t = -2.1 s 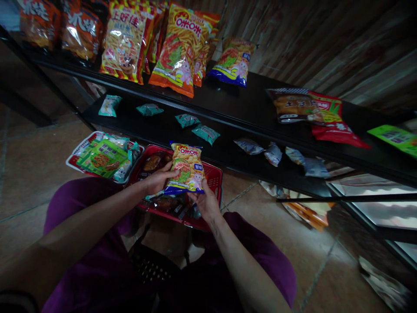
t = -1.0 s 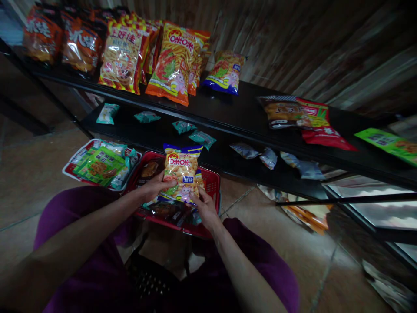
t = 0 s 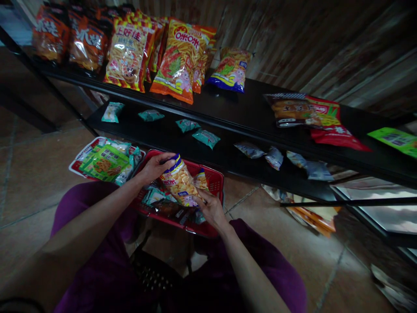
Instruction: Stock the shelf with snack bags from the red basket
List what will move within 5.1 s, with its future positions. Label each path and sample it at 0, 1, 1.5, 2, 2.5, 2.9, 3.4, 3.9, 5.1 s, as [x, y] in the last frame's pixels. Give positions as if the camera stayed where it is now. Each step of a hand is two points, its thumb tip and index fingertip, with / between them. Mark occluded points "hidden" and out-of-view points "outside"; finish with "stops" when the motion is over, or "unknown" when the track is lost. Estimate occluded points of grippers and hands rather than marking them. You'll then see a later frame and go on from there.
yellow snack bag with blue ends: [179, 182] [184, 178] [180, 180] [179, 184] [185, 188] [191, 185] [191, 185] [209, 177] [245, 62]
left hand: [175, 162]/[177, 158] [168, 152]/[170, 158] [171, 156]/[170, 160] [173, 159]/[174, 164] [179, 160]/[182, 164] [186, 187]/[187, 178] [184, 186]/[184, 177] [194, 184]/[197, 163] [227, 74]/[220, 59]
right hand: [194, 197]/[190, 189] [200, 192]/[196, 191] [194, 194]/[191, 189] [189, 200]/[185, 189] [195, 191]/[192, 185] [201, 186]/[195, 182] [205, 193]/[200, 181] [219, 208]/[217, 182] [249, 74]/[252, 66]

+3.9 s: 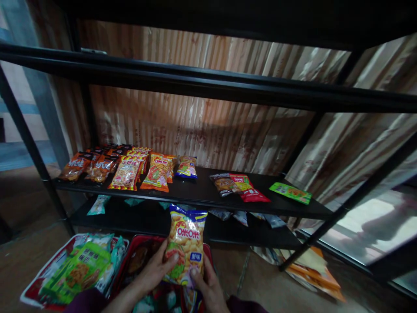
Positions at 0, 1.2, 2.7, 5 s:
yellow snack bag with blue ends: [185, 247] [190, 170] stops
left hand: [176, 254]/[177, 238] [183, 176]/[178, 168] [186, 182]/[182, 173] [188, 185]/[185, 175]
right hand: [194, 269]/[192, 251] [193, 177]/[194, 172] [193, 177]/[198, 171] [191, 178]/[195, 173]

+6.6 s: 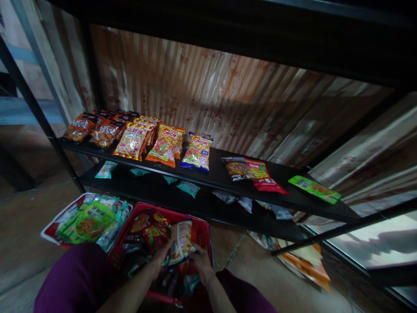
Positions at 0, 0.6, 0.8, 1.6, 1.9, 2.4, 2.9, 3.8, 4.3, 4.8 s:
yellow snack bag with blue ends: [180, 243] [171, 248] [167, 268] hidden outside outside outside outside [171, 284] [183, 261]
left hand: [170, 234]/[174, 244] [172, 224]/[171, 214] [172, 233]/[170, 218] [159, 276]/[163, 235] [160, 241]/[162, 225] [163, 212]/[163, 218] [170, 214]/[166, 225] [169, 208]/[168, 218] [160, 193]/[159, 204] [173, 212]/[179, 207]
right hand: [188, 250]/[186, 245] [192, 256]/[193, 235] [195, 254]/[198, 232] [191, 273]/[195, 258] [193, 249]/[196, 236] [200, 229]/[201, 216] [208, 218]/[210, 225] [200, 204]/[203, 210] [187, 235]/[185, 220] [195, 220]/[193, 211]

